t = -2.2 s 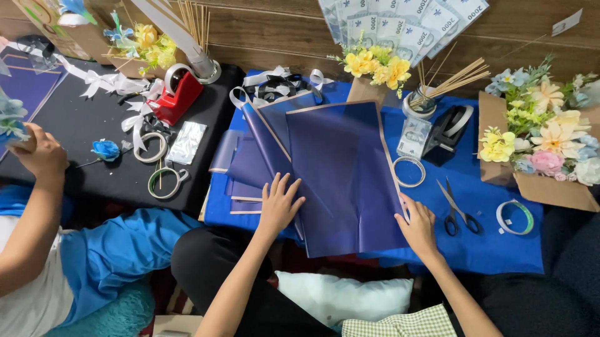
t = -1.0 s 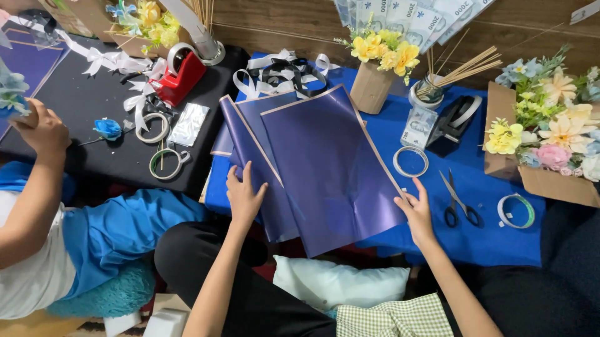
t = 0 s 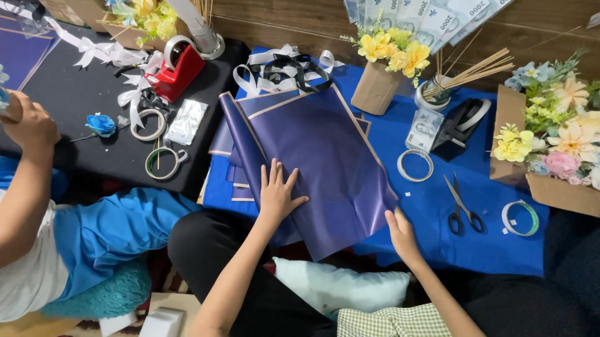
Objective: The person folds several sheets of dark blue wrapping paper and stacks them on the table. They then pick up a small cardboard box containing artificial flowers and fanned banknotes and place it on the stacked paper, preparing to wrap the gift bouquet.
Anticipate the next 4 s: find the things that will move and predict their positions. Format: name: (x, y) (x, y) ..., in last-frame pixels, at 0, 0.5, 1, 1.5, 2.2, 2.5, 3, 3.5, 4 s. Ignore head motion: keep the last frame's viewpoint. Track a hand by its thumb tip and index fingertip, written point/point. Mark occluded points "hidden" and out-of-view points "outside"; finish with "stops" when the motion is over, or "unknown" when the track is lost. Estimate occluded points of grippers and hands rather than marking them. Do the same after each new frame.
left hand: (308, 200)/(296, 171) (311, 209)/(303, 175) (307, 209)/(299, 176) (310, 198)/(303, 168) (317, 202)/(303, 169) (315, 204)/(303, 168) (317, 203)/(319, 175) (319, 201)/(319, 174) (319, 206)/(318, 176)
right hand: (389, 211)/(389, 199) (347, 229)/(338, 213) (333, 233)/(323, 219) (334, 230)/(327, 212) (325, 229)/(322, 210) (330, 224)/(325, 205) (338, 219)/(335, 200) stops

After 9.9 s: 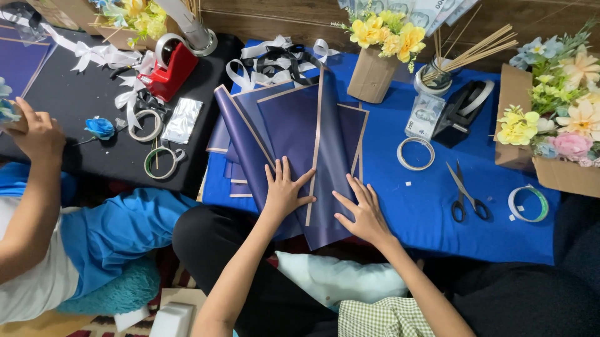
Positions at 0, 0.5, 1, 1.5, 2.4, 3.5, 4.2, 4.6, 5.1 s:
right hand: (335, 214)/(331, 193) (335, 215)/(331, 194) (335, 215)/(330, 193) (334, 215)/(331, 194) (335, 215)/(331, 194) (334, 215)/(330, 194) (370, 186)/(371, 170) (463, 133)/(470, 125) (459, 118)/(462, 120)

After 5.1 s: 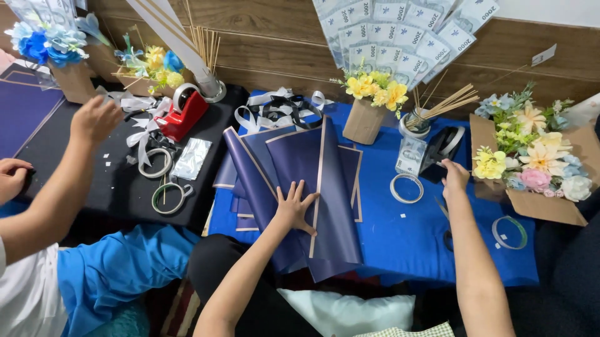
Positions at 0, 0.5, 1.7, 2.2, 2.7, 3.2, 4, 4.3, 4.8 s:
right hand: (441, 158)/(443, 160) (439, 164)/(443, 168) (441, 173)/(443, 174) (430, 184)/(429, 183) (355, 208)/(349, 187) (317, 214)/(309, 183) stops

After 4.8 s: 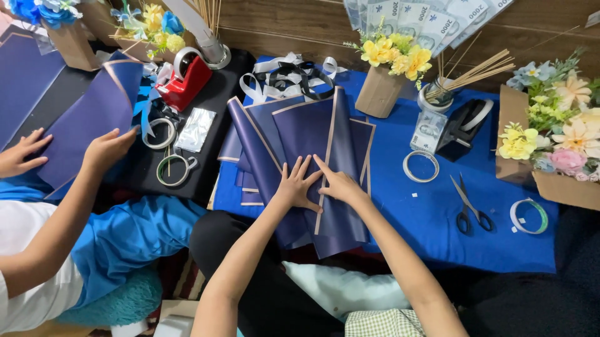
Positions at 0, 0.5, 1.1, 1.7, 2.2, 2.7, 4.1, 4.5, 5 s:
rolled dark blue wrapping sheet: (262, 164) (262, 164) (262, 164) (262, 164) (262, 164) (262, 164) (272, 171) (275, 174) (279, 173)
left hand: (322, 214)/(324, 172) (322, 213)/(324, 172) (325, 196)/(330, 172) (319, 193)/(327, 168) (318, 192)/(324, 166) (314, 191)/(324, 166) (283, 178)/(272, 152) (282, 174)/(260, 147) (289, 180)/(268, 145)
right hand: (321, 192)/(313, 159) (326, 197)/(316, 164) (383, 215)/(377, 207) (384, 215)/(378, 209) (385, 212)/(379, 208) (386, 211)/(379, 208) (373, 216)/(365, 199) (362, 208)/(367, 186) (354, 208)/(352, 192)

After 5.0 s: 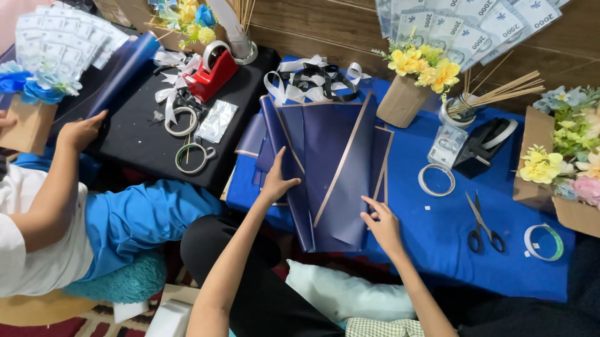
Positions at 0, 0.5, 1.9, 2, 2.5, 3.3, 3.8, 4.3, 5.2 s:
rolled dark blue wrapping sheet: (292, 172) (290, 172) (290, 168) (289, 166) (290, 172) (298, 161) (322, 155) (330, 150) (324, 184)
cardboard bouquet with yellow flowers and fanned banknotes: (421, 68) (421, 68) (421, 68) (421, 68) (421, 67) (500, 112) (512, 146) (451, 194) (368, 177)
left hand: (301, 180)/(284, 143) (299, 178)/(283, 142) (298, 166)/(274, 145) (299, 165)/(272, 140) (299, 160)/(272, 135) (312, 166)/(292, 130) (339, 163)/(321, 125) (346, 157)/(324, 122) (328, 188)/(319, 158)
right hand: (363, 214)/(363, 199) (359, 215)/(359, 199) (401, 173)/(406, 162) (409, 148)/(421, 140) (399, 100)/(427, 93) (464, 144)/(478, 124) (468, 169)/(488, 162) (432, 229)/(441, 209) (367, 221)/(371, 218)

